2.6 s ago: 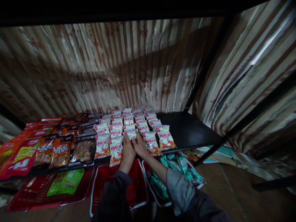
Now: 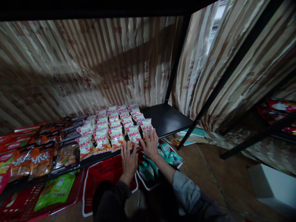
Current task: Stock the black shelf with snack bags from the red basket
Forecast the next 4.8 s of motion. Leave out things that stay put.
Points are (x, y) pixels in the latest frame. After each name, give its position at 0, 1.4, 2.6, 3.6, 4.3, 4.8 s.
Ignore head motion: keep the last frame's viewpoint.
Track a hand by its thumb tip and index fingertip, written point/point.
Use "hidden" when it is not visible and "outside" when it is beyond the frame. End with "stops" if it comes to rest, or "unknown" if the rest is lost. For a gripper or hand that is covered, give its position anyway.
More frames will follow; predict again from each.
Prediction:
left hand: (135, 154)/(136, 144) (137, 146)/(133, 136) (118, 145)/(115, 136) (90, 140)/(80, 136) (84, 134)/(78, 132) (84, 132)/(80, 127)
right hand: (141, 140)/(143, 131) (132, 137)/(132, 128) (119, 141)/(118, 131) (96, 144)/(96, 133) (85, 125)/(86, 121) (86, 122)/(87, 120)

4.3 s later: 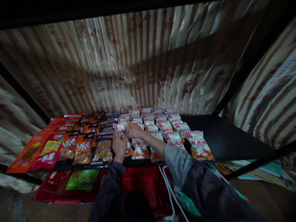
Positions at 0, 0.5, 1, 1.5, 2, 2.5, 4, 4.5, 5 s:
white shrimp snack bag with striped edges: (140, 147) (140, 147) (140, 147) (138, 144) (139, 142) (141, 143) (139, 145) (141, 145) (147, 150)
white shrimp snack bag with striped edges: (157, 146) (157, 146) (157, 146) (158, 145) (156, 141) (156, 146) (154, 140) (157, 143) (161, 147)
left hand: (122, 134)/(115, 130) (120, 131)/(116, 125) (119, 128)/(115, 123) (146, 153)/(139, 142) (145, 148)/(139, 138) (148, 151)/(146, 141) (152, 152)/(153, 141) (155, 152)/(154, 141) (175, 161)/(171, 149)
right hand: (125, 125)/(124, 120) (125, 122)/(124, 119) (133, 120)/(131, 116) (148, 142)/(146, 135) (152, 144)/(151, 134) (159, 154)/(161, 143) (157, 145)/(159, 136) (160, 154)/(161, 142) (189, 160)/(190, 147)

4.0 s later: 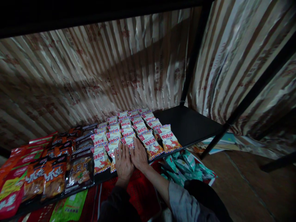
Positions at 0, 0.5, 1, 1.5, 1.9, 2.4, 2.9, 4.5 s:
white shrimp snack bag with striped edges: (113, 154) (114, 154) (118, 157) stops
white shrimp snack bag with striped edges: (129, 144) (131, 147) (133, 150) stops
white shrimp snack bag with striped edges: (168, 139) (168, 139) (168, 139) (168, 139) (168, 139) (168, 139) (167, 136) (158, 136)
left hand: (129, 156)/(128, 145) (130, 156)/(128, 145) (148, 160)/(143, 149) (151, 146)/(143, 138) (148, 145)/(141, 138) (148, 145)/(141, 137) (163, 152)/(158, 141) (167, 143)/(159, 133)
right hand: (132, 148)/(134, 138) (134, 157)/(133, 144) (159, 155)/(159, 142) (155, 144)/(153, 136) (153, 142)/(151, 135) (152, 142)/(151, 135) (168, 143)/(166, 132) (165, 128)/(161, 126)

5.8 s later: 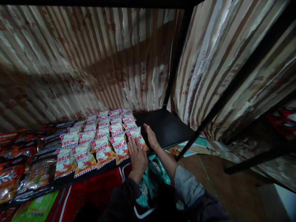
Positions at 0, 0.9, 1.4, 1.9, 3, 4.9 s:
white shrimp snack bag with striped edges: (121, 148) (119, 144) (120, 142) stops
left hand: (142, 149)/(137, 138) (128, 152)/(123, 143) (128, 152)/(124, 143) (126, 151)/(121, 141) (128, 151)/(124, 141) (133, 221)/(135, 215)
right hand: (148, 127)/(144, 124) (132, 147)/(133, 135) (136, 145)/(138, 133) (134, 143)/(138, 130) (134, 145)/(136, 134) (140, 216)/(139, 214)

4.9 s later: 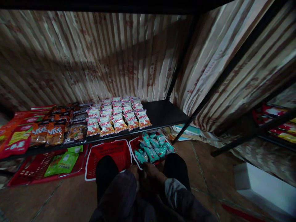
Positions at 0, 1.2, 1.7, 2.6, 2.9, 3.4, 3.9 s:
left hand: (139, 169)/(140, 166) (131, 121)/(127, 114) (135, 126)/(133, 119) (136, 123)/(135, 116) (136, 122)/(135, 115) (139, 125)/(141, 117) (140, 125)/(143, 117)
right hand: (144, 167)/(143, 166) (134, 124)/(133, 118) (142, 121)/(143, 115) (142, 120)/(146, 112) (143, 118)/(147, 112) stops

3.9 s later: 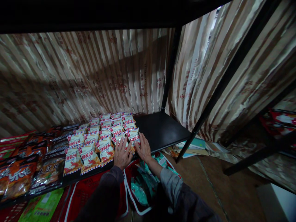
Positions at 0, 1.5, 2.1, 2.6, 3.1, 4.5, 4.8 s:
left hand: (131, 151)/(133, 141) (135, 151)/(136, 140) (136, 151)/(136, 140) (135, 150)/(136, 140) (136, 151)/(136, 140) (114, 132)/(114, 128) (115, 131)/(115, 127)
right hand: (136, 142)/(140, 133) (130, 120)/(127, 116) (130, 118)/(131, 111) (130, 118)/(132, 115) (132, 117)/(135, 114) (118, 149)/(118, 140) (119, 150)/(118, 140)

